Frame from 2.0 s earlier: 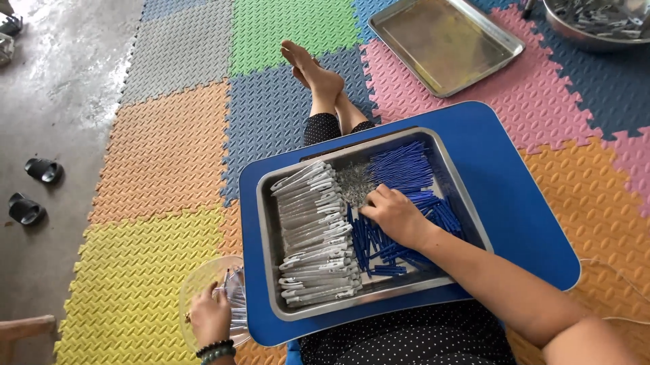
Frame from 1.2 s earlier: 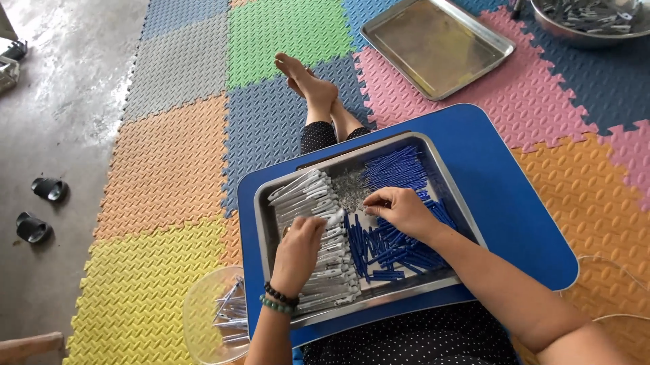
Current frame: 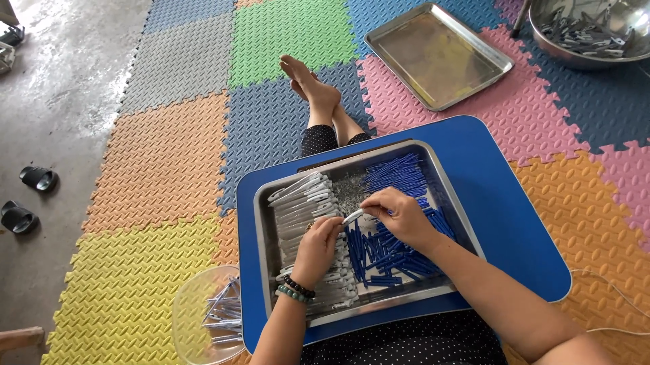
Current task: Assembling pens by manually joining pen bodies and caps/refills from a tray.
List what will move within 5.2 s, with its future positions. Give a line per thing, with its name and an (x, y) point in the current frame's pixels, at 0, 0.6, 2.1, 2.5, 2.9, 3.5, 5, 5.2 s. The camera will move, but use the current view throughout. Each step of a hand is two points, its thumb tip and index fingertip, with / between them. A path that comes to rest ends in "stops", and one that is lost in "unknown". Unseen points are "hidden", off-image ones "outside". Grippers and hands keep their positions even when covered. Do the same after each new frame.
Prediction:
white and clear pen barrel: (347, 220) (332, 212) (347, 222) (326, 216) (334, 213) (341, 217) (346, 223) (347, 222)
left hand: (339, 227)/(344, 221) (322, 220)/(327, 214) (339, 227)/(346, 222) (324, 222)/(331, 213) (327, 224)/(332, 218) (330, 226)/(337, 221) (337, 231)/(343, 224) (337, 231)/(344, 224)
right hand: (366, 210)/(361, 207) (402, 192)/(406, 194) (396, 182)/(378, 184) (396, 201)/(397, 196) (398, 207)/(402, 202) (367, 204)/(365, 202) (361, 211)/(359, 214) (361, 211)/(359, 216)

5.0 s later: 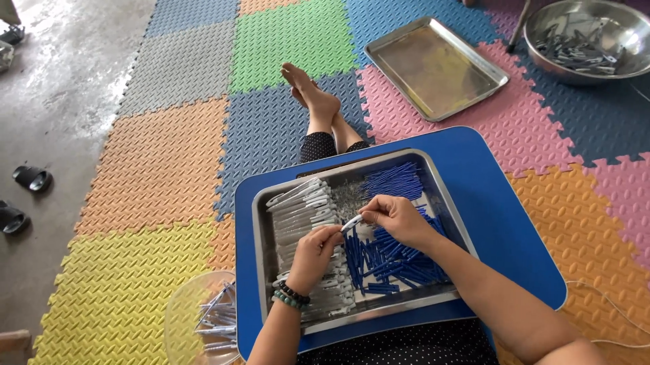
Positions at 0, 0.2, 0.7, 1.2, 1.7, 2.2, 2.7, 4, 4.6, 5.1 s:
white and clear pen barrel: (348, 225) (349, 225) (348, 224) (228, 248) hidden hidden hidden hidden hidden hidden
white and clear pen barrel: hidden hidden hidden hidden hidden hidden (349, 221) (351, 222) (326, 218) (340, 218)
left hand: (339, 233)/(345, 226) (339, 233)/(346, 227) (335, 233)/(341, 226) (227, 259)/(227, 252) (257, 258)/(254, 247) (322, 247)/(322, 237) (343, 230)/(347, 219) (342, 230)/(350, 220) (324, 222)/(334, 211) (332, 226)/(338, 217)
right hand: (363, 214)/(361, 217) (363, 213)/(361, 219) (359, 213)/(359, 219) (373, 229)/(373, 222) (373, 226)/(374, 222) (374, 219)/(366, 213) (374, 203)/(375, 196) (369, 207)/(368, 202) (403, 196)/(401, 195) (398, 199)/(397, 198)

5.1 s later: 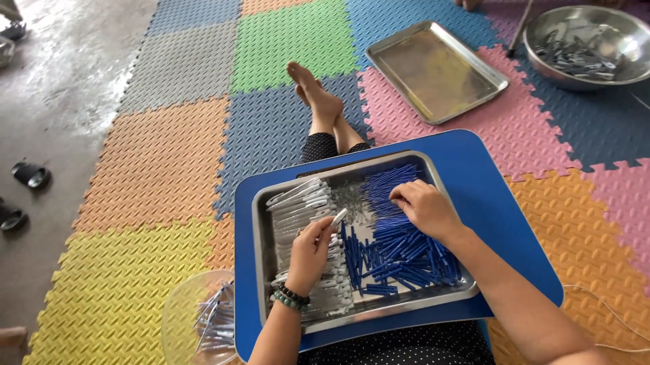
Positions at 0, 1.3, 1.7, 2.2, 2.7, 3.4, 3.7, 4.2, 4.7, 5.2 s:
white and clear pen barrel: (337, 219) (313, 212) (329, 217) (337, 221) (344, 223) (348, 219) stops
blue pen plunger: hidden hidden (354, 212) (358, 213) (363, 211) (368, 208) hidden hidden hidden hidden
left hand: (329, 227)/(335, 218) (308, 222)/(312, 211) (323, 225)/(327, 216) (328, 231)/(335, 219) (336, 231)/(339, 223) (335, 232)/(337, 226) (337, 233)/(341, 227) stops
right hand: (395, 201)/(394, 199) (360, 237)/(357, 236) (366, 218)/(363, 215) (368, 216)/(365, 212) (372, 209)/(370, 204) (372, 206)/(367, 205) (370, 209)/(366, 209) (372, 209)/(365, 208) (373, 208)/(367, 207) (369, 207)/(369, 214)

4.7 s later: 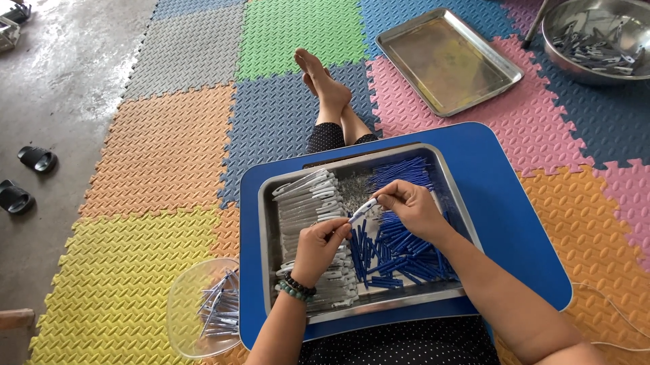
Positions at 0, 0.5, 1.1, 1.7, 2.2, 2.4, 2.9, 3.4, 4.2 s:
white and clear pen barrel: (361, 211) (360, 211) (361, 211) (243, 223) hidden hidden hidden hidden hidden
left hand: (347, 223)/(352, 220) (347, 224)/(349, 219) (346, 224)/(353, 223) (242, 245)/(239, 235) (266, 258)/(265, 247) (313, 242)/(318, 233) (326, 221)/(330, 214) (336, 222)/(346, 209) (335, 219)/(339, 209)
right hand: (380, 198)/(374, 197) (377, 197)/(376, 204) (380, 197)/(375, 200) (377, 208)/(376, 205) (375, 209)/(378, 206) (374, 209)/(372, 202) (379, 195)/(376, 188) (369, 202)/(365, 201) (411, 190)/(406, 179)

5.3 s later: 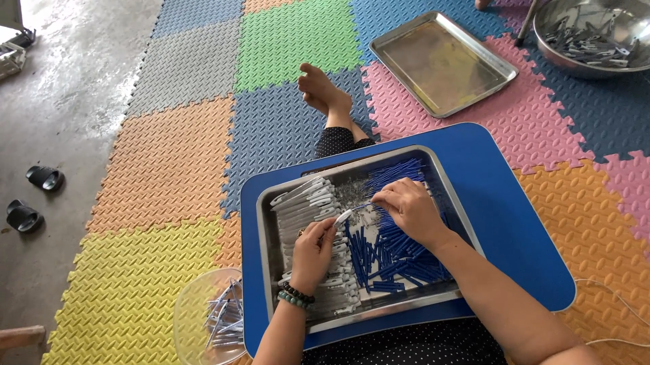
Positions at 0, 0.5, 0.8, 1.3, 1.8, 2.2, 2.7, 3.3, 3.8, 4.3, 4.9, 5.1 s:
white and clear pen barrel: (340, 219) (349, 221) (315, 215) (329, 214) (343, 222) (345, 221) (348, 222) (350, 220) (351, 221) (334, 216) hidden hidden
left hand: (332, 228)/(336, 220) (339, 232)/(343, 221) (316, 223)/(318, 214) (325, 224)/(326, 216) (335, 230)/(340, 223) (335, 231)/(340, 223) (340, 231)/(343, 224) (334, 234)/(337, 227) (334, 230)/(339, 227) (316, 235)/(322, 226) (209, 306)/(198, 295) (281, 273)/(282, 263)
right hand: (377, 201)/(372, 199) (368, 210)/(359, 208) (351, 223)/(346, 219) (354, 229)/(357, 228) (367, 203)/(365, 188) (370, 201)/(366, 197) (368, 212)/(362, 207) (371, 208)/(365, 208) (368, 211)/(365, 216) (368, 204)/(361, 209) (372, 218)/(375, 212) (371, 222)/(372, 217)

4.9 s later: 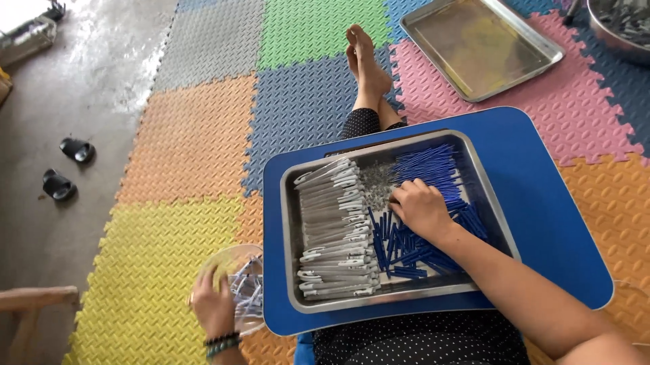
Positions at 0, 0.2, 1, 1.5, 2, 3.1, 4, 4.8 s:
white and clear pen barrel: hidden hidden (367, 196) (373, 211) (335, 192) (374, 208) (359, 201) (360, 200)
left hand: (226, 277)/(215, 265) (299, 251)/(301, 242) (354, 212)/(364, 198) (368, 217)/(371, 205) (334, 196)/(340, 187) (367, 214)/(374, 202) (359, 208)/(358, 198) (357, 208)/(358, 198)
right hand: (393, 204)/(397, 198) (392, 208)/(393, 202) (392, 191)/(390, 183) (391, 204)/(391, 197) (388, 208)/(388, 200) (384, 207)/(382, 200) (409, 183)/(404, 183) (399, 186)/(390, 162)

